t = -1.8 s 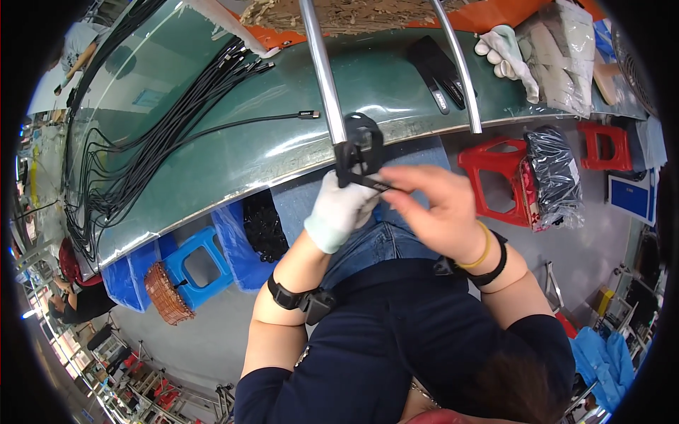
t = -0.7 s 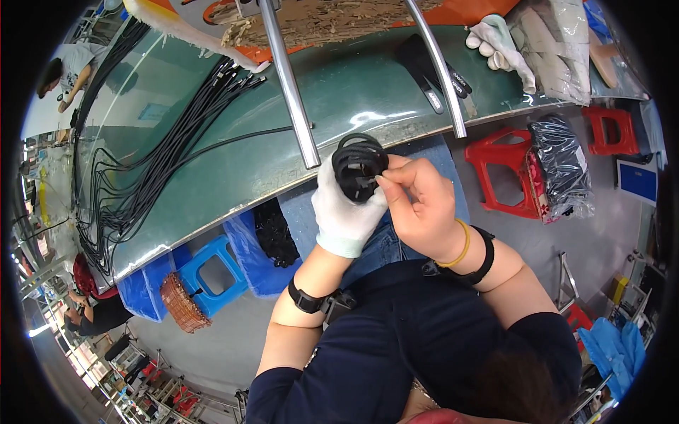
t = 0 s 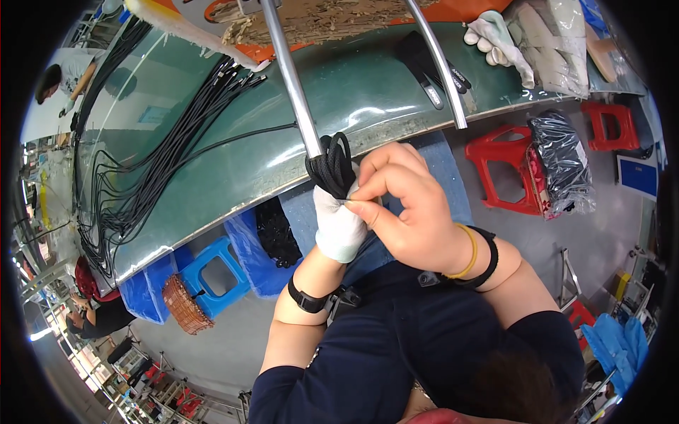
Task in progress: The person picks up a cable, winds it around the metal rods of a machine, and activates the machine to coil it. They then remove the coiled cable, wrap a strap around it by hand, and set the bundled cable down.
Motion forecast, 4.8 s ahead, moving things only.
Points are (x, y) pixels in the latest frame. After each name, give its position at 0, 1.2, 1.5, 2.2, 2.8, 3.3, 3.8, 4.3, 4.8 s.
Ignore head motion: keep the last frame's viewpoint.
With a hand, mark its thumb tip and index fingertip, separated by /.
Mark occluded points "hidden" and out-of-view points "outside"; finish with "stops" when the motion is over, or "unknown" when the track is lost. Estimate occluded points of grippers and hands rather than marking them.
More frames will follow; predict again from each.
black cable: (333, 166) (355, 198) (281, 252) hidden hidden hidden hidden hidden hidden
black cable: (193, 155) (193, 155) (193, 155) (193, 155) (193, 155) (189, 182) (205, 197) (209, 198) (170, 217)
black strap: (342, 195) (342, 212) hidden hidden hidden hidden hidden hidden hidden
black strap: hidden hidden hidden (422, 70) (369, 90) (382, 121) (393, 155) (393, 168) hidden
stack of black straps: (426, 68) (426, 68) (426, 68) (408, 53) (434, 59) stops
left hand: (367, 179)/(360, 166) (342, 238)/(358, 247) (289, 264)/(284, 266) (435, 141)/(427, 102) (355, 153)/(353, 129) (329, 155)/(319, 142) (359, 190)/(361, 187) (372, 189)/(376, 200) (409, 222)/(395, 183)
right hand: (363, 201)/(370, 196) (350, 240)/(318, 184) (381, 224)/(365, 191) (431, 79)/(422, 67) (376, 97)/(373, 83) (380, 122)/(377, 110) (398, 155)/(390, 138) (407, 168)/(397, 151) (423, 220)/(407, 195)

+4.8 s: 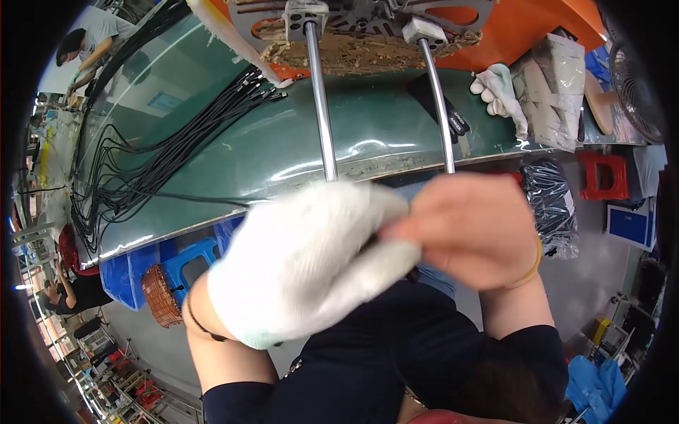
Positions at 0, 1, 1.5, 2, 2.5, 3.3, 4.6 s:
black cable: (202, 199) (367, 78) (376, 77) (348, 84) (354, 143) (403, 231) (368, 205)
left hand: (398, 240)/(391, 207) (196, 128)/(194, 111) (374, 133)/(410, 94) (396, 74)/(400, 49) (382, 131)/(375, 107) (407, 280)/(413, 279) (375, 227)/(366, 253)
right hand: (410, 241)/(400, 218) (535, 78)/(530, 63) (431, 125)/(415, 93) (459, 108)/(432, 87) (440, 150)/(432, 132) (410, 246)/(391, 199) (410, 281)/(397, 265)

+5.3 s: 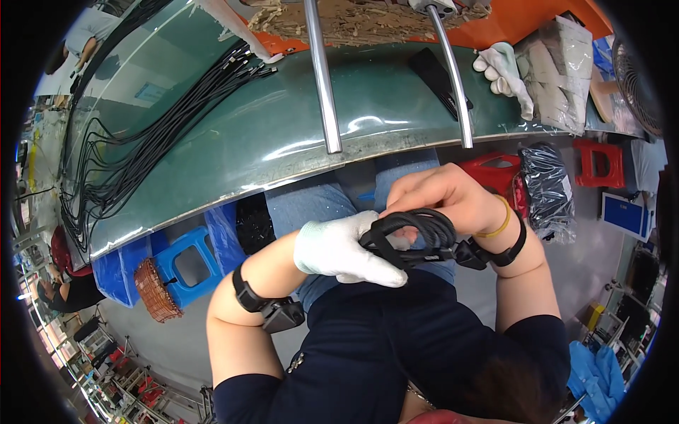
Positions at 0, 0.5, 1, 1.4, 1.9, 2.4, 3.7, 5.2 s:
black cable: (412, 235) (374, 172) (367, 172) (272, 231) hidden hidden hidden hidden
black cable: hidden hidden hidden hidden hidden hidden (215, 175) (359, 41)
black strap: (382, 246) (361, 186) hidden hidden hidden hidden hidden hidden
black strap: hidden hidden hidden hidden hidden (453, 97) (401, 184) hidden
stack of black straps: (437, 82) (437, 82) (437, 82) (437, 82) (387, 104) (396, 98) (387, 107) (387, 107)
left hand: (400, 278)/(394, 268) (374, 206)/(367, 206) (364, 192)/(344, 161) (278, 263)/(280, 252) (361, 198)/(367, 178) (387, 123)/(387, 94) (371, 199)/(372, 194) (165, 128)/(162, 108)
right hand: (409, 235)/(401, 227) (395, 199)/(396, 192) (369, 202)/(364, 181) (454, 158)/(449, 146) (402, 132)/(400, 110) (435, 93)/(434, 84) (415, 192)/(409, 173) (535, 46)/(529, 36)

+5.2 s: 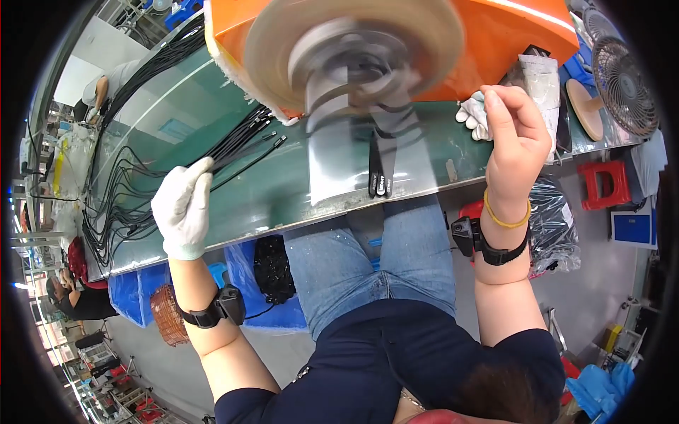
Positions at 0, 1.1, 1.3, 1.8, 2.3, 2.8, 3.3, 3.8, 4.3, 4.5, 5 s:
black cable: (355, 111) (356, 115) (353, 132) (382, 268) (373, 268) (355, 238) (358, 242) (407, 309) (383, 271) (368, 249) (343, 253)
black strap: hidden hidden hidden hidden hidden (386, 244) (378, 273) (379, 282) (363, 275) (359, 254) hidden
left hand: (207, 173)/(206, 158) (375, 98)/(373, 76) (365, 117)/(367, 100) (399, 305)/(408, 265) (395, 300)/(405, 285) (374, 270)/(368, 274) (369, 269)/(359, 282) (392, 314)/(391, 298) (377, 293)/(371, 289) (361, 264)/(357, 264) (345, 260)/(334, 243)
right hand: (489, 97)/(484, 88) (408, 74)/(403, 64) (414, 129)/(409, 119) (374, 304)/(365, 277) (371, 260)/(373, 249) (380, 249)/(370, 228) (405, 297)/(385, 293) (383, 293)/(374, 287) (371, 262)/(368, 253) (367, 263)/(363, 254) (342, 270)/(336, 256)

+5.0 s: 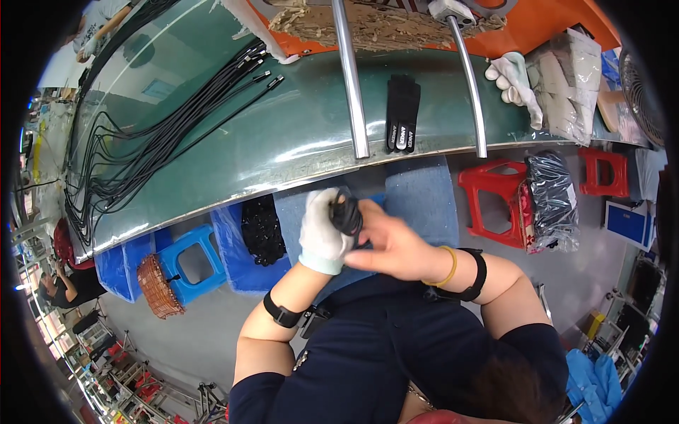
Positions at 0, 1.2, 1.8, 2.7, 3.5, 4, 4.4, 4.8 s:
black cable: (199, 140) (199, 140) (186, 157) (209, 186) (126, 199) (357, 6) (284, 24) (334, 38)
black strap: hidden (490, 85) (420, 154) (407, 174) (402, 91) (393, 30) (368, 12) hidden
left hand: (346, 223)/(333, 204) (392, 138)/(393, 105) (297, 123)/(291, 112) (398, 202)/(389, 183) (412, 166)/(434, 119) (296, 46)/(303, 23) (203, 94)/(202, 75) (202, 103)/(204, 74)
right hand: (348, 238)/(340, 222) (507, 103)/(507, 94) (426, 156)/(424, 138) (423, 180)/(417, 161) (497, 153)/(495, 118) (459, 13)/(450, 2) (486, 11)/outside (568, 76)/(559, 62)

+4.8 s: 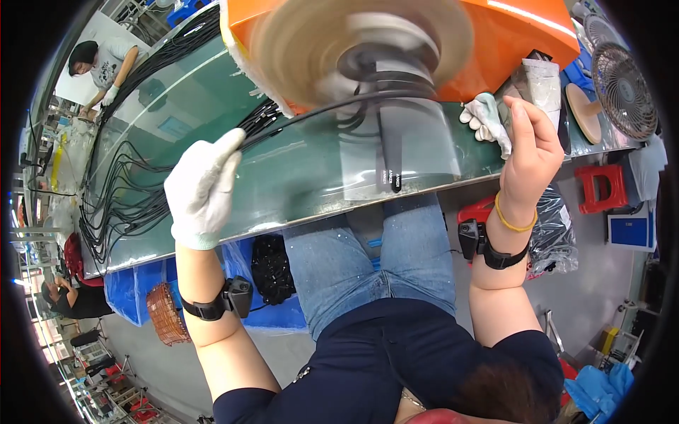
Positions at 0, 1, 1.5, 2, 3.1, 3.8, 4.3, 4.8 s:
black cable: (329, 107) (377, 105) (367, 234) (382, 267) (401, 264) (376, 213) (356, 254) hidden
black strap: hidden hidden hidden hidden (394, 287) (360, 231) hidden hidden
left hand: (234, 152)/(237, 132) (378, 89)/(391, 85) (389, 250)/(389, 236) (399, 290)/(404, 281) (392, 288)/(380, 286) (383, 260)/(376, 260) (349, 254)/(338, 235) (287, 294)/(279, 276)
right hand: (515, 106)/(507, 96) (418, 84)/(409, 70) (423, 258)/(420, 228) (377, 258)/(381, 249) (414, 304)/(391, 302) (378, 234)/(374, 226) (347, 260)/(339, 249) (399, 163)/(395, 151)

